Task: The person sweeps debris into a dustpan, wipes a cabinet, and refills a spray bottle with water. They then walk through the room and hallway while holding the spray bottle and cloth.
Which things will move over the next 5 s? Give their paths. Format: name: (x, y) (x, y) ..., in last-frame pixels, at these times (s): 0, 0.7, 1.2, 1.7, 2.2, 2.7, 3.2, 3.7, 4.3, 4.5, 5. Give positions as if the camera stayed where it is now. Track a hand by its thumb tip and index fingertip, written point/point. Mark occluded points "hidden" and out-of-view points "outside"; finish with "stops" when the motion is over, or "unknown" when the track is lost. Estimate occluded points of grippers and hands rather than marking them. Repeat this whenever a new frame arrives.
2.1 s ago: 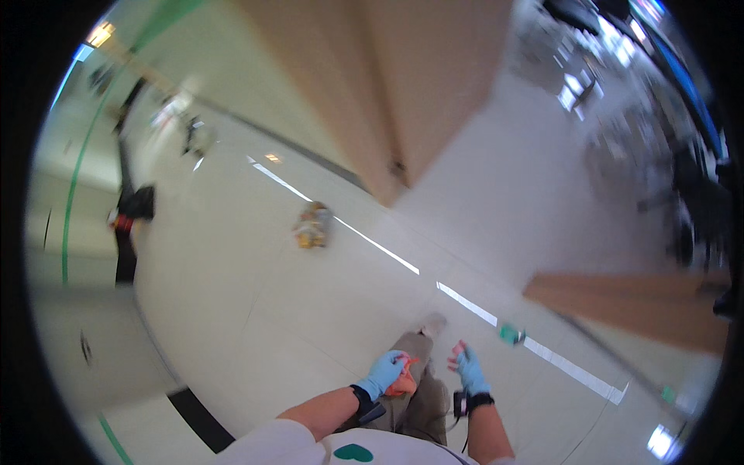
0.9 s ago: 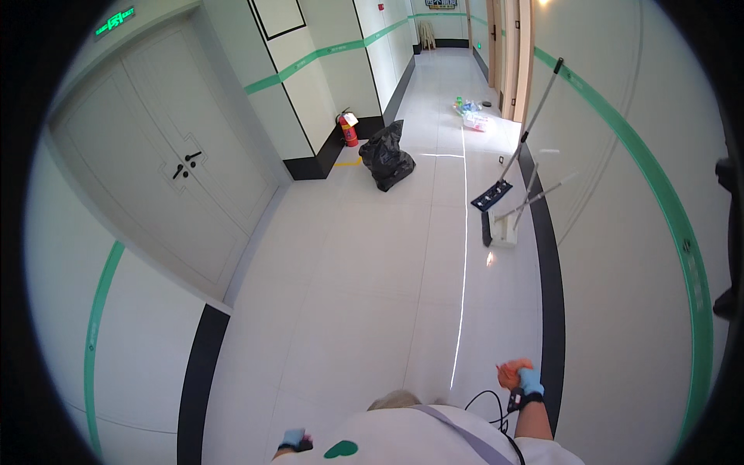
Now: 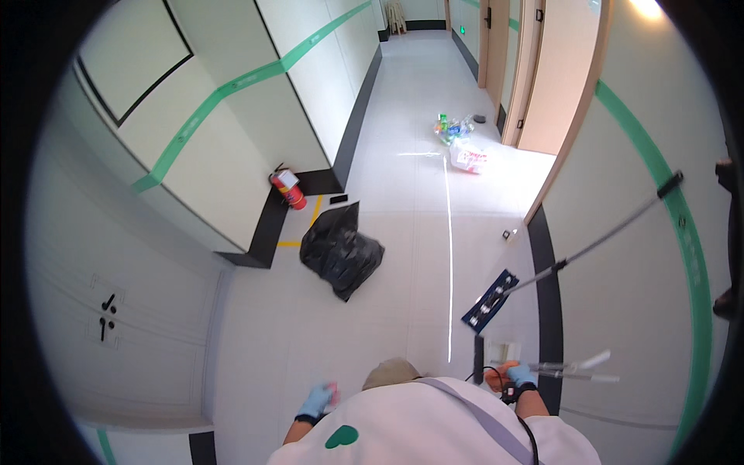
orange cloth: (498, 377) (524, 228) (535, 160) (570, 167) (585, 192) (637, 177) (649, 145) (656, 152) (656, 186) (655, 193) (645, 172)
white bottle cap: hidden hidden hidden hidden hidden hidden hidden (662, 200) (662, 200) (662, 193) (661, 175)
left hand: (333, 383)/(333, 381) (400, 149)/(400, 149) (429, 154)/(425, 159) (514, 100)/(513, 101) (556, 123)/(554, 125) (637, 149)/(639, 154) (649, 147)/(648, 148) (658, 153)/(656, 154) (657, 195)/(660, 199) (656, 202)/(658, 206) (645, 180)/(645, 181)
right hand: (508, 368)/(510, 365) (530, 219)/(532, 227) (541, 158)/(542, 162) (577, 166)/(576, 172) (596, 193)/(589, 202) (643, 177)/(640, 183) (655, 143)/(651, 147) (660, 184)/(662, 193) (655, 199)/(660, 207) (656, 198)/(658, 205) (664, 195)/(663, 198)

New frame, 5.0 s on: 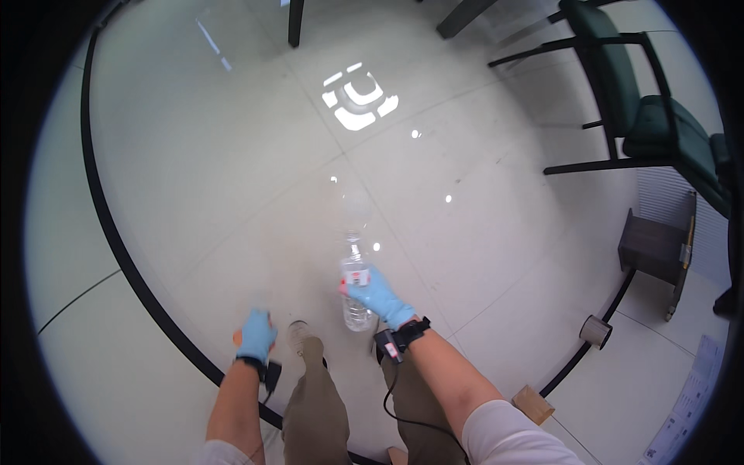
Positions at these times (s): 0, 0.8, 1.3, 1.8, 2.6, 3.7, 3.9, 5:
orange cloth: (238, 337) outside (136, 431) hidden hidden hidden hidden hidden
clear plastic bottle: (356, 282) (602, 348) (264, 123) hidden hidden hidden hidden hidden
white bottle cap: (242, 331) (190, 457) hidden hidden hidden hidden hidden hidden
left hand: (270, 330)/(267, 322) (200, 455)/(191, 446) (110, 403)/(111, 399) unknown
right hand: (343, 286)/(347, 273) (575, 346)/(585, 312) (234, 193)/(301, 171) unknown

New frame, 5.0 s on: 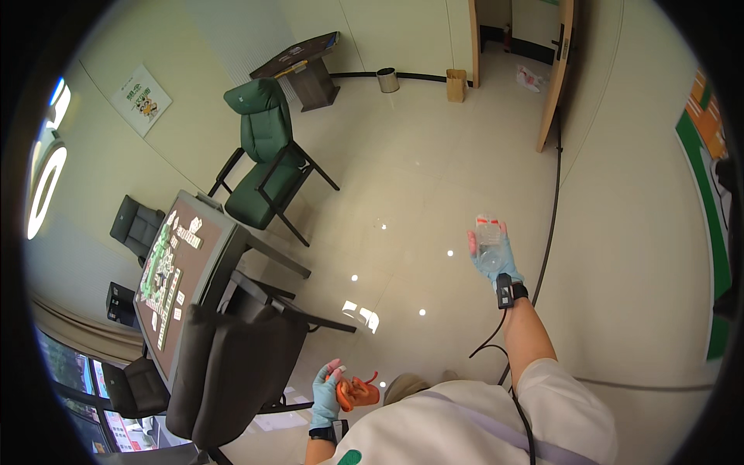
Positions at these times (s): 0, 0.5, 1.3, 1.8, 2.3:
orange cloth: (356, 393) (415, 191) (458, 47) (482, 32) (502, 33)
clear plastic bottle: (488, 236) (471, 167) (470, 49) (493, 33) (510, 38)
white bottle cap: (339, 370) (408, 168) (456, 44) hidden hidden
left hand: (338, 371)/(337, 363) (403, 169)/(406, 169) (458, 43)/(458, 45) (487, 31)/(488, 30) (503, 33)/(506, 32)
right hand: (499, 220)/(480, 224) (468, 171)/(470, 155) (475, 49)/(465, 54) (495, 37)/(495, 34) (512, 39)/(507, 41)

